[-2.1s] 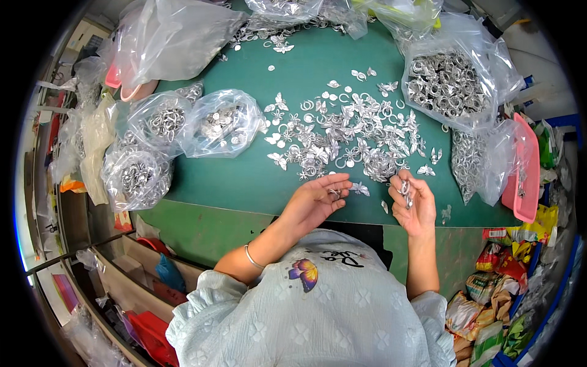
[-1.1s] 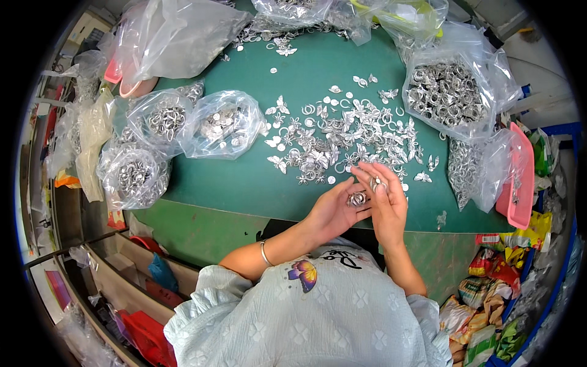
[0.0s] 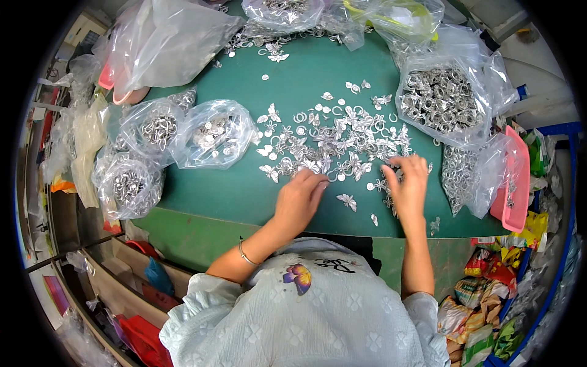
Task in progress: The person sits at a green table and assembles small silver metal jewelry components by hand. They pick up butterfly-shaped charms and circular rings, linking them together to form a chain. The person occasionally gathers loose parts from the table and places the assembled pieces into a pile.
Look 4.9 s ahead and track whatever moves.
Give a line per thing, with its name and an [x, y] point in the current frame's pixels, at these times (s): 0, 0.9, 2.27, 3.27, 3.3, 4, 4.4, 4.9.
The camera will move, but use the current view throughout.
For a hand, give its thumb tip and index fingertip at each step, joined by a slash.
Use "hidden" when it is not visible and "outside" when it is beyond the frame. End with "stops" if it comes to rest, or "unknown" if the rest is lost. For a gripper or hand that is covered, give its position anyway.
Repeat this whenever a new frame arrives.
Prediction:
bunch of silver rings: hidden [344, 197] [340, 199] [343, 204] [342, 204] [339, 206] [332, 209] [319, 215]
small cluster of silver rings: hidden hidden hidden hidden hidden hidden [404, 133] [382, 137]
left hand: [324, 183]/[325, 179] [351, 171]/[368, 178] [346, 176]/[364, 184] [355, 189]/[366, 185] [355, 190]/[366, 185] [348, 193]/[362, 189] [342, 197]/[355, 190] [329, 200]/[343, 195]
right hand: [382, 171]/[391, 163] [380, 174]/[376, 179] [398, 145]/[399, 141] [386, 121]/[386, 115] [385, 121]/[386, 116] [381, 135]/[389, 132] [386, 129]/[390, 130] [317, 139]/[323, 131]

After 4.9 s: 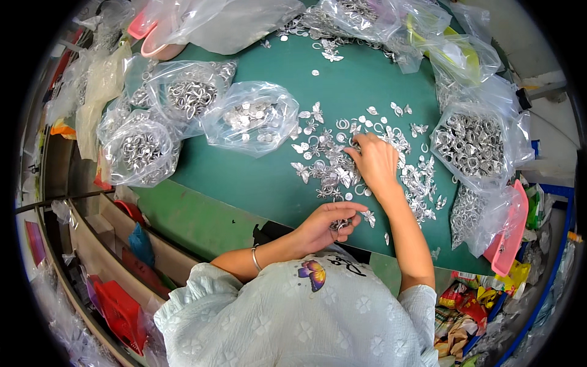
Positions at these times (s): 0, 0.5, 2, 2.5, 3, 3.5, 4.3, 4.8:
bunch of silver rings: [339, 225] [310, 208] [198, 191] [218, 183] hidden hidden hidden hidden
small cluster of silver rings: [414, 165] [391, 165] [367, 193] [356, 209] [359, 215] [334, 196] hidden hidden
left hand: [353, 212]/[365, 210] [318, 182]/[319, 199] [177, 182]/[190, 158] [204, 167]/[213, 156] [120, 137]/[119, 127] [245, 180]/[262, 171] [353, 168]/[349, 157] [352, 171]/[356, 160]
right hand: [352, 149]/[358, 143] [386, 138]/[377, 141] [370, 168]/[363, 161] [360, 177]/[352, 175] [364, 182]/[362, 186] [354, 172]/[340, 177] [379, 177]/[382, 171] [381, 177]/[385, 175]

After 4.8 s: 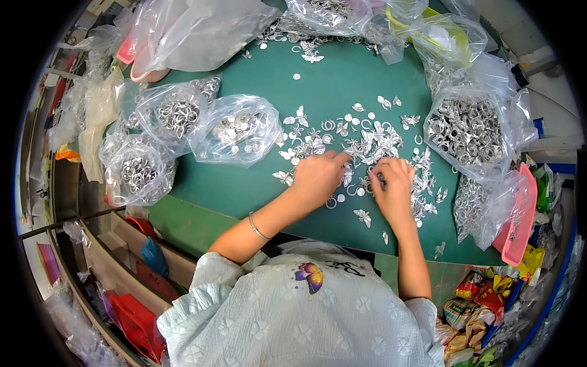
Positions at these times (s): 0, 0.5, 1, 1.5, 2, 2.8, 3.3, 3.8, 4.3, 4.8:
handful of silver rings: hidden hidden hidden hidden hidden hidden hidden [328, 175] [324, 183] [320, 192]
left hand: [343, 171]/[346, 160] [356, 182]/[360, 200] [325, 190]/[329, 208] [347, 202]/[353, 208] [356, 220]/[365, 214] [361, 194]/[370, 176] [360, 195]/[363, 180] [342, 172]/[340, 168] [337, 199]/[341, 192] [339, 189]/[337, 188]
right hand: [374, 175]/[378, 172] [370, 188]/[367, 180] [398, 172]/[395, 154] [518, 202]/[522, 199] [394, 224]/[403, 204] [522, 212]/[522, 211] [387, 204]/[397, 184] [381, 190]/[391, 176] [390, 186]/[388, 181] [373, 163]/[379, 157]

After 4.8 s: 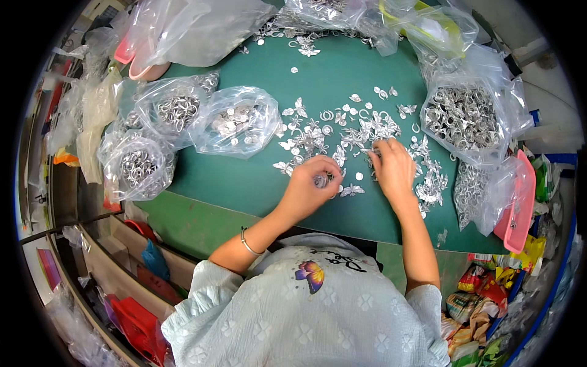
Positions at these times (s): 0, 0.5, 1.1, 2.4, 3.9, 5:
handful of silver rings: [321, 181] [312, 195] [332, 199] [315, 198] [326, 236] [315, 229]
left hand: [340, 178]/[337, 177] [316, 175]/[320, 185] [342, 184]/[354, 182] [321, 179]/[335, 176] [339, 218]/[347, 223] [322, 210]/[336, 217]
right hand: [372, 153]/[377, 147] [387, 138]/[384, 141] [355, 126]/[359, 120] [331, 133]/[334, 121] [339, 194]/[342, 185] [332, 192]/[340, 185]

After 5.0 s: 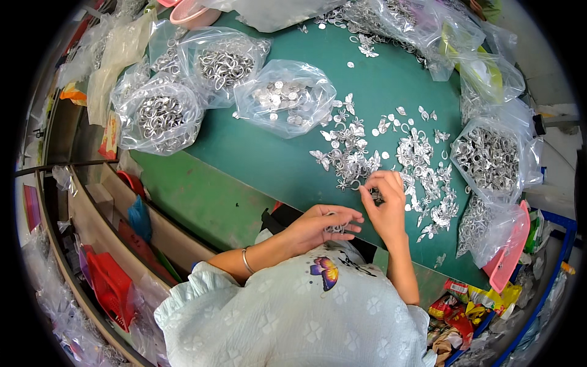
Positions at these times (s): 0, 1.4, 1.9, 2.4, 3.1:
left hand: [347, 209]/[358, 218] [347, 205]/[360, 206] [350, 208]/[359, 211] [347, 193]/[362, 195] [343, 198]/[345, 214]
right hand: [359, 193]/[369, 189] [359, 194]/[368, 181] [389, 179]/[395, 177] [376, 198]/[377, 199] [362, 171]/[369, 161]

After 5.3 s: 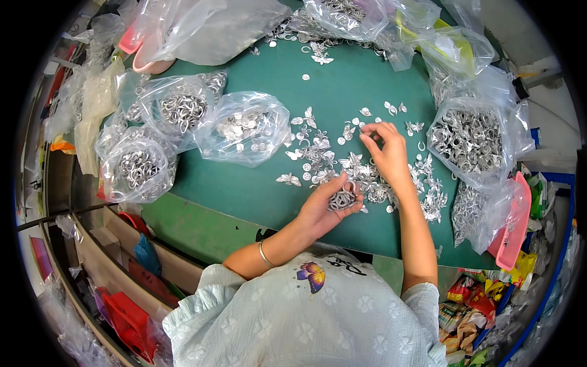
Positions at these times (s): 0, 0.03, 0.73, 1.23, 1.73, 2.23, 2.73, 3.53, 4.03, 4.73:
handful of silver rings: [342, 199] [342, 200] [340, 212] [335, 212] [333, 214] [341, 225] [340, 230] stops
left hand: [338, 174]/[344, 191] [339, 174]/[342, 193] [346, 195]/[352, 204] [337, 185]/[349, 209] [337, 192]/[347, 207] [352, 206]/[361, 214] [355, 210]/[362, 216] [357, 215]/[364, 217] stops
right hand: [365, 138]/[368, 131] [364, 134]/[367, 128] [349, 122]/[357, 117] [364, 95]/[360, 102] [408, 33]/[395, 28] [380, 188]/[382, 171] [387, 166]/[391, 165] [402, 183]/[399, 181] [484, 168]/[479, 150] [432, 185]/[421, 169]

